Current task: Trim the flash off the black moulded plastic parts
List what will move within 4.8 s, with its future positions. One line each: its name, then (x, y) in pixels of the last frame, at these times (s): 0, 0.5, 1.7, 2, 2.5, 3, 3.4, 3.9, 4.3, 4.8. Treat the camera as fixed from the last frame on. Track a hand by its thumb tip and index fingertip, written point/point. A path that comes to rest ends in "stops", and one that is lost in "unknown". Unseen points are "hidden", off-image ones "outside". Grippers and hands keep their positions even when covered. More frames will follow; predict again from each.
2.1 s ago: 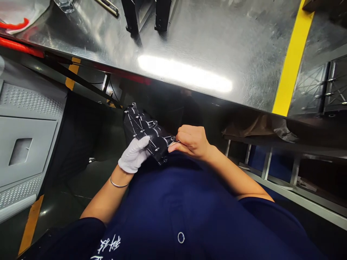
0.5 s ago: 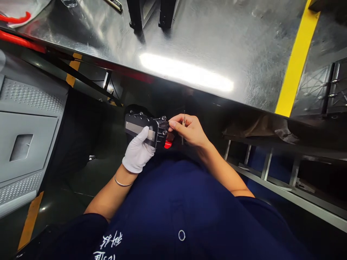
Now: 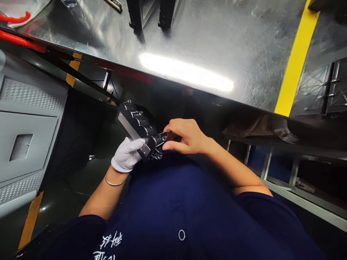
black moulded plastic part with grey strip: (141, 130) (144, 132) (154, 138) (140, 125) (140, 125) (142, 125) (153, 126) (151, 128) (145, 126) (143, 127)
slim metal trimming knife: (165, 140) (170, 134) (176, 141) (169, 114) (176, 146) (166, 122) (171, 120) (175, 116) (170, 125) (169, 124)
left hand: (146, 138)/(148, 127) (149, 134)/(151, 125) (146, 132)/(150, 130) (138, 126)/(140, 114) (139, 129)/(141, 115) (140, 127)/(141, 115) (145, 128)/(150, 116) (139, 128)/(144, 115) (141, 128)/(145, 115) (142, 130)/(146, 114)
right hand: (163, 145)/(168, 137) (163, 138)/(174, 136) (177, 144)/(180, 146) (170, 112)/(170, 127) (164, 124)/(165, 129) (168, 122)/(166, 126) (171, 122)/(169, 124) (176, 119)/(173, 121) (170, 127)/(166, 130) (169, 124)/(164, 126)

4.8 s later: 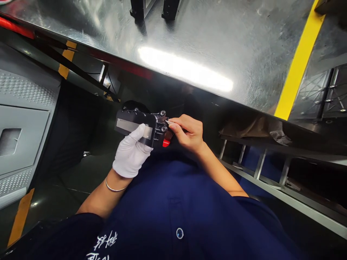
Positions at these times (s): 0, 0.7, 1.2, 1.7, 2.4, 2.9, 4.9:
black moulded plastic part with grey strip: (142, 126) (141, 128) (121, 124) (126, 125) (128, 123) (137, 125) (221, 28)
slim metal trimming knife: (170, 123) (173, 119) (167, 131) (183, 125) (188, 131) (191, 126) hidden
left hand: (141, 128)/(145, 112) (137, 136)/(142, 120) (144, 132)/(138, 121) (144, 128)/(143, 122) (150, 130)/(147, 120) (155, 134)/(156, 124) (218, 15)/(229, 27)
right hand: (169, 124)/(164, 125) (174, 119)/(169, 123) (167, 132)/(165, 140) (170, 120)/(170, 118) (167, 137)/(173, 141) (170, 148)/(179, 133) outside

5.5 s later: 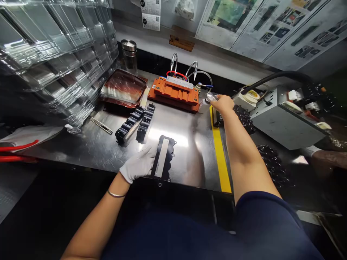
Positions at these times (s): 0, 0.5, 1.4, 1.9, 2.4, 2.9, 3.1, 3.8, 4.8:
black moulded plastic part with grey strip: (163, 158) (164, 155) (165, 155) (162, 156) (164, 158) (145, 203) (125, 217) (122, 230) (118, 223)
slim metal trimming knife: hidden (184, 164) (188, 166) (191, 131) (186, 144) (177, 196) (166, 203) (151, 235) (150, 226)
folded white wiping cloth: (211, 97) (154, 183) (161, 179) (166, 127) (170, 110) stops
left hand: (152, 147)/(167, 152) (147, 142)/(163, 153) (148, 143)/(165, 151) (148, 143)/(162, 147) (161, 156)/(167, 155) (151, 220)/(153, 203) (131, 225)/(129, 204) (114, 239)/(122, 227) (118, 234)/(122, 216)
right hand: (211, 102)/(214, 97) (164, 177)/(155, 166) (171, 179)/(162, 169) (167, 137)/(165, 127) (177, 145)/(176, 138) (168, 197)/(165, 190) (157, 205)/(154, 198) (140, 243)/(138, 229) (141, 232)/(139, 220)

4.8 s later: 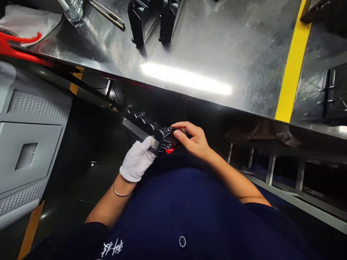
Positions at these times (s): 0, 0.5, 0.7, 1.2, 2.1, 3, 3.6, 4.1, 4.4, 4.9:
black moulded plastic part with grey strip: (148, 131) (147, 132) (149, 132) (150, 135) (167, 147) (165, 157) (167, 157) stops
slim metal trimming knife: (183, 132) (182, 133) (180, 127) (186, 126) (195, 149) (182, 145) (176, 145) (178, 145) (181, 152) (180, 151)
left hand: (149, 140)/(151, 126) (146, 140)/(149, 126) (146, 140)/(149, 125) (153, 137)/(154, 130) (158, 137)/(169, 137) (167, 141)/(165, 148) (164, 141)/(163, 144) (166, 140)/(164, 144) (167, 141)/(165, 146) (169, 140)/(166, 146)
right hand: (174, 133)/(170, 129) (184, 127)/(176, 128) (182, 128)/(173, 130) (188, 129)/(179, 131) (178, 162)/(169, 147) (176, 145)/(170, 146) (178, 144)/(182, 154) (179, 145)/(181, 153) (180, 152)/(190, 162) (180, 151)/(188, 160)

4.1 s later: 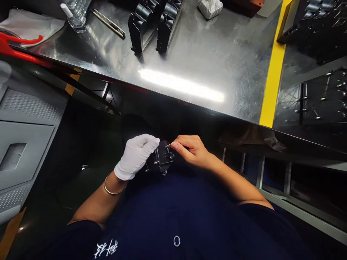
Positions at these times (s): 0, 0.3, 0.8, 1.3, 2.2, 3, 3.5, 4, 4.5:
black moulded plastic part with grey strip: (161, 157) (161, 158) (161, 157) (162, 156) (161, 151) (155, 151) (158, 143) (161, 144) (161, 145)
slim metal trimming knife: (171, 145) (173, 151) (172, 151) (176, 156) (183, 146) (187, 140) (185, 142) (191, 141) (191, 142)
left hand: (160, 140)/(158, 145) (161, 141)/(159, 147) (162, 140)/(159, 146) (162, 141)/(160, 146) (162, 130)/(157, 140) (155, 124)/(152, 137) (157, 122)/(152, 137) (156, 122)/(153, 134) (155, 123)/(153, 134)
right hand: (172, 145)/(174, 153) (173, 152)/(182, 162) (172, 151)/(180, 160) (168, 170)/(182, 160) (169, 161)/(182, 157) (172, 137)/(175, 143) (173, 143)/(177, 152) (173, 160)/(178, 148) (170, 161)/(188, 152)

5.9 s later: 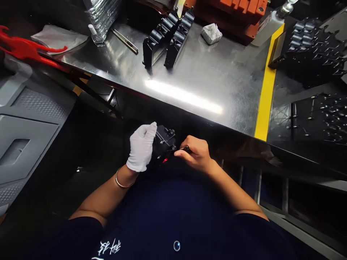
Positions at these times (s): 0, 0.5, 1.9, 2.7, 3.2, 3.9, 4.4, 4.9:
black moulded plastic part with grey strip: (163, 143) (200, 68) (194, 40) stops
slim metal trimming knife: (184, 149) hidden hidden (230, 111) (227, 115) (227, 122) (226, 122) (225, 126)
black ribbed moulded plastic part: hidden hidden (200, 120) (185, 126) stops
left hand: (157, 122)/(154, 135) (154, 118)/(155, 114) (196, 121)/(183, 110) (180, 128)/(173, 119) stops
right hand: (170, 158)/(178, 153) (199, 70)/(209, 62) (215, 120)/(212, 120) (206, 102)/(206, 108) (208, 106)/(207, 112) (205, 117)/(206, 124) stops

